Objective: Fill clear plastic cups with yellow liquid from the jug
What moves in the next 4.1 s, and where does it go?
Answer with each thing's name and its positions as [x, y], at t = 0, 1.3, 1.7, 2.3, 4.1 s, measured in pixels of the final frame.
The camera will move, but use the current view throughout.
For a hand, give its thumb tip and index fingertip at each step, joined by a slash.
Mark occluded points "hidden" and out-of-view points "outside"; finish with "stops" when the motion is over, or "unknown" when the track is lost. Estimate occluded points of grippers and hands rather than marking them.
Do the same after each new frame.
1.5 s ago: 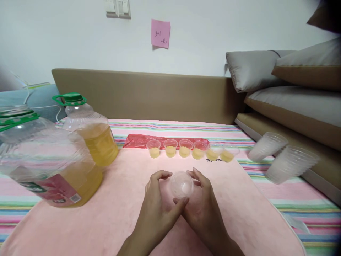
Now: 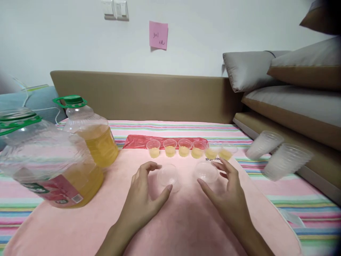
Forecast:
clear plastic cup: [166, 180] [172, 185] [173, 186] [176, 189] [176, 189]
clear plastic cup: [207, 175] [302, 191] [299, 190] [301, 193] hidden
left hand: [168, 185]/[158, 168] [173, 187]/[166, 169] [172, 187]/[166, 170] [152, 191]/[152, 200] outside
right hand: [203, 178]/[222, 158] [286, 181]/[330, 184] [292, 183]/outside [182, 193]/[193, 167] [222, 198]/[215, 219]

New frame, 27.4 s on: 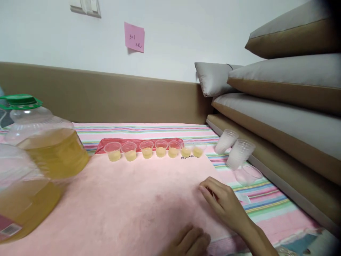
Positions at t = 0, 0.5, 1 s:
right hand: [203, 186]/[203, 196] [245, 168]/[265, 166] [243, 170]/[268, 168]

